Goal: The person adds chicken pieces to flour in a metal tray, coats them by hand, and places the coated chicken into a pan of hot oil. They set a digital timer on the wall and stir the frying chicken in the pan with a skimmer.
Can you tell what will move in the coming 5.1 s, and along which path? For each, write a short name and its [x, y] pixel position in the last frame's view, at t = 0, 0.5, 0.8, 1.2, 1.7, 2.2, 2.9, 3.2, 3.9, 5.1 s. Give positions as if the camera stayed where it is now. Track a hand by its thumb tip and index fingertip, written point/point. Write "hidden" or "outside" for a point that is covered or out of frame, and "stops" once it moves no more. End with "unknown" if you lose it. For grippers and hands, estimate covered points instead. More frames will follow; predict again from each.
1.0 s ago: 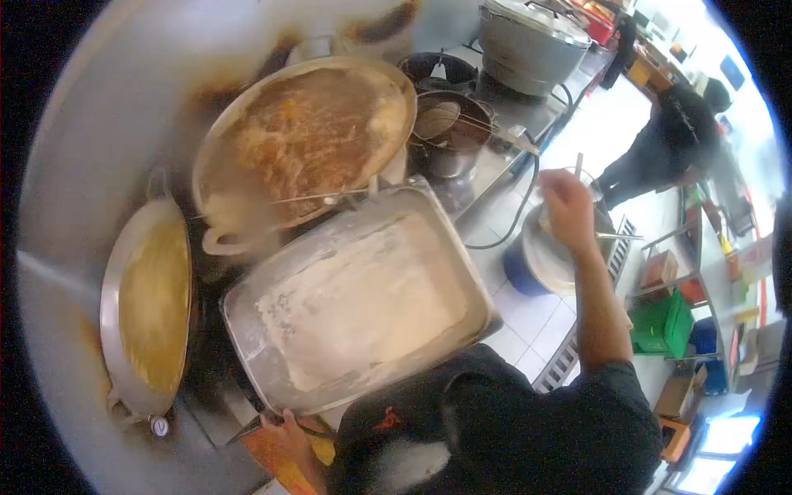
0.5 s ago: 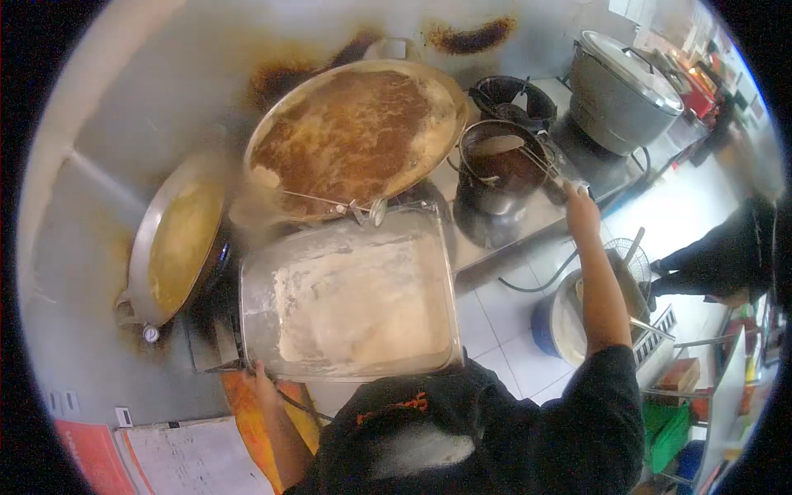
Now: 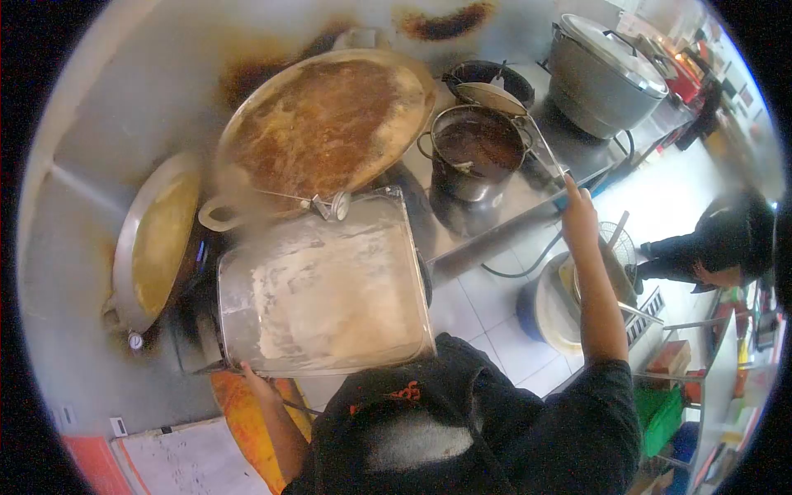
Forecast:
long-handled mesh skimmer: [490, 98] [443, 17] [364, 46] [397, 78] [398, 101] [359, 99] [324, 108] [318, 99] [315, 94] [401, 98]
left hand: [243, 362]/[253, 356] [246, 372]/[251, 363] [246, 379]/[253, 368] [294, 397]/[303, 394] [333, 424]/[333, 428] [335, 430]/[336, 435] [336, 432]/[338, 437] [331, 429]/[332, 434] [322, 423]/[324, 430] [332, 427]/[335, 436]
right hand: [576, 205]/[567, 179] [557, 124]/[548, 102] [425, 28]/[430, 29] [398, 43]/[397, 39] [417, 94]/[417, 94] [389, 110]/[391, 108] [389, 97]/[393, 94] [385, 90]/[391, 91] [412, 96]/[403, 86] [414, 96]/[419, 93]

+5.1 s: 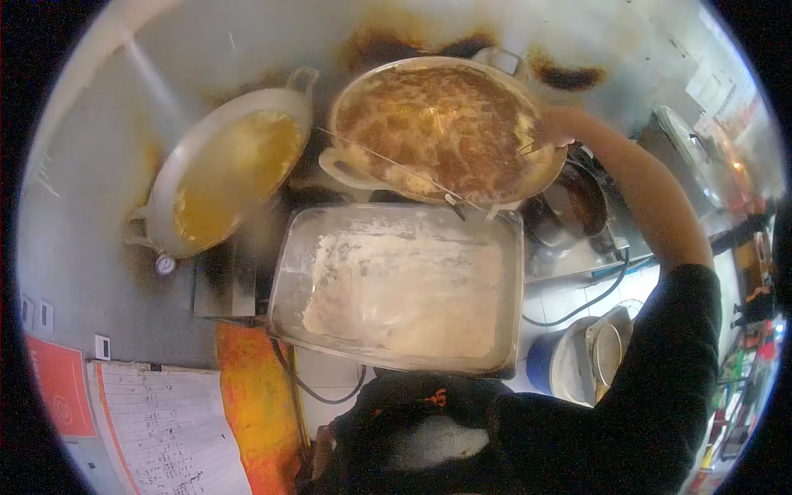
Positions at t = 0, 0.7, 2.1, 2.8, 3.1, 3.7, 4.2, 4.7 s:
long-handled mesh skimmer: [525, 134] [433, 127] [475, 114] [483, 93] [503, 80] [603, 174] [565, 194] [569, 198]
left hand: [333, 416]/[331, 426] [336, 417]/[333, 425] [334, 410]/[332, 422] [335, 407]/[332, 411] [332, 402]/[330, 405] [315, 380]/[324, 376] [293, 355]/[297, 336] [354, 338]/[357, 327]
right hand: [549, 141]/[552, 140] [500, 145]/[503, 144] [556, 133]/[559, 136] [578, 143]/[573, 130] [603, 168]/[595, 148] [633, 273]/[635, 256] [607, 266]/[612, 250] [516, 305]/[513, 303]

